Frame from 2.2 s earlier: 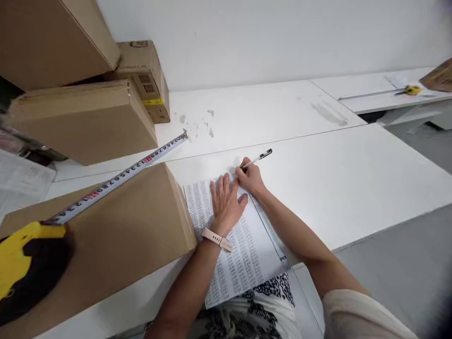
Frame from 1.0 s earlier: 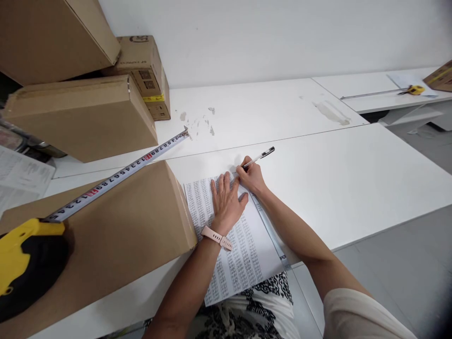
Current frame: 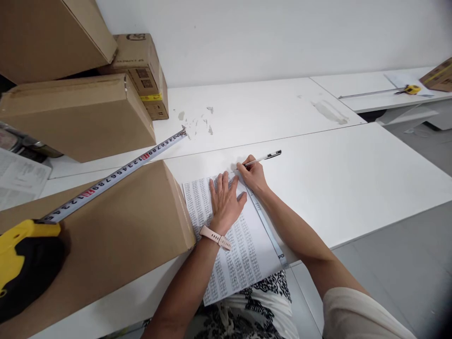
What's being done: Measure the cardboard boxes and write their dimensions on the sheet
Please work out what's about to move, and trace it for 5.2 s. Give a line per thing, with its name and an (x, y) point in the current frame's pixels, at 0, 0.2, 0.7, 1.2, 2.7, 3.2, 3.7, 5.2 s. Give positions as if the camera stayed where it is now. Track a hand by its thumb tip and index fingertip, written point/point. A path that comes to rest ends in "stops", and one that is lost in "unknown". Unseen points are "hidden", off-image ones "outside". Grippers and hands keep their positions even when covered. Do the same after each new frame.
yellow and black tape measure: (27, 266) (27, 266) (27, 266) (27, 266) (29, 252) (22, 252) (112, 254) (70, 297)
cardboard box with yellow tape: (107, 238) (107, 238) (107, 238) (107, 238) (107, 238) (112, 275) (228, 261) (209, 308)
pen with black cap: (261, 159) (259, 158) (258, 159) (258, 160) (276, 198) stops
right hand: (239, 164)/(245, 168) (241, 166)/(246, 169) (240, 166)/(245, 169) (240, 167)/(245, 169) (220, 235)/(218, 200) outside/(166, 249) (309, 270)/(290, 227) (273, 248)/(263, 222)

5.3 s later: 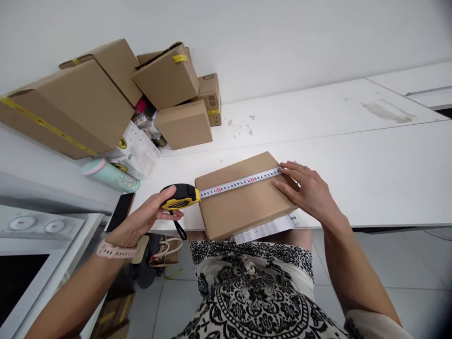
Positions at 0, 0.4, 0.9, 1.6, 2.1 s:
yellow and black tape measure: (179, 197) (180, 213) (156, 235) stops
left hand: (176, 189)/(185, 194) (174, 208)/(181, 217) (145, 231)/(151, 241) (148, 230)/(155, 240) (147, 227)/(155, 243)
right hand: (277, 182)/(276, 169) (278, 181)/(274, 166) (282, 180)/(272, 169) (283, 181)/(272, 169) (288, 179)/(283, 153)

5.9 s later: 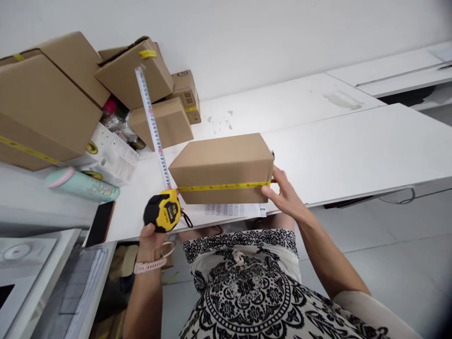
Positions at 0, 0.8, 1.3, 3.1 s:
yellow and black tape measure: (163, 211) (218, 254) (240, 285) hidden
left hand: (155, 223)/(158, 199) (206, 270)/(223, 226) (235, 309)/(247, 250) unknown
right hand: (261, 188)/(261, 159) (251, 128)/(248, 119) (226, 133)/(229, 135) (267, 160)/(258, 155)

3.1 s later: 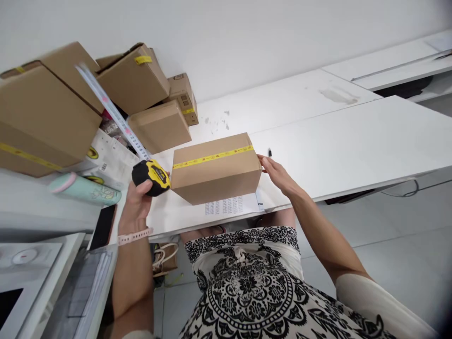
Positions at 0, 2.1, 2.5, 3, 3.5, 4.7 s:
cardboard box with yellow tape: (215, 169) (182, 182) stops
pen with black cap: (270, 153) (283, 149) (293, 153) (263, 140) (255, 134) (256, 132)
printed paper sheets: (227, 206) (227, 206) (237, 180) (243, 182) stops
right hand: (262, 158)/(253, 153) (284, 157)/(283, 154) (290, 155)/(284, 150) (263, 133)/(255, 138) (241, 137)/(245, 140) (243, 139)/(247, 141)

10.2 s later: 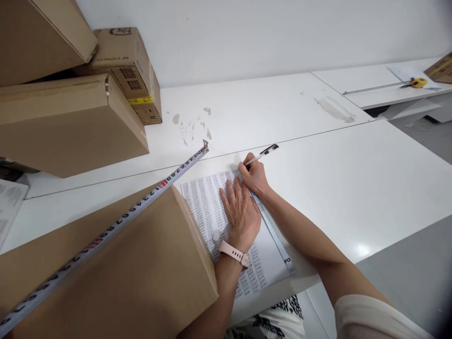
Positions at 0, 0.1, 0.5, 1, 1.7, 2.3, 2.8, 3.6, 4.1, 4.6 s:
cardboard box with yellow tape: (119, 270) (119, 270) (119, 270) (119, 270) (119, 270) (121, 275) (124, 276) (124, 297) stops
pen with black cap: (260, 155) (260, 155) (260, 156) (259, 156) (279, 210) (292, 226) stops
left hand: (248, 197)/(245, 182) (249, 197)/(244, 182) (249, 198)/(245, 181) (249, 197)/(244, 182) (265, 219)/(256, 197) unknown
right hand: (241, 165)/(246, 168) (241, 165)/(246, 168) (241, 165)/(246, 168) (241, 164)/(247, 167) (293, 203)/(277, 185) outside (181, 320)/(155, 326) (234, 294)/(216, 241) (203, 289)/(196, 240) (204, 286)/(200, 234)

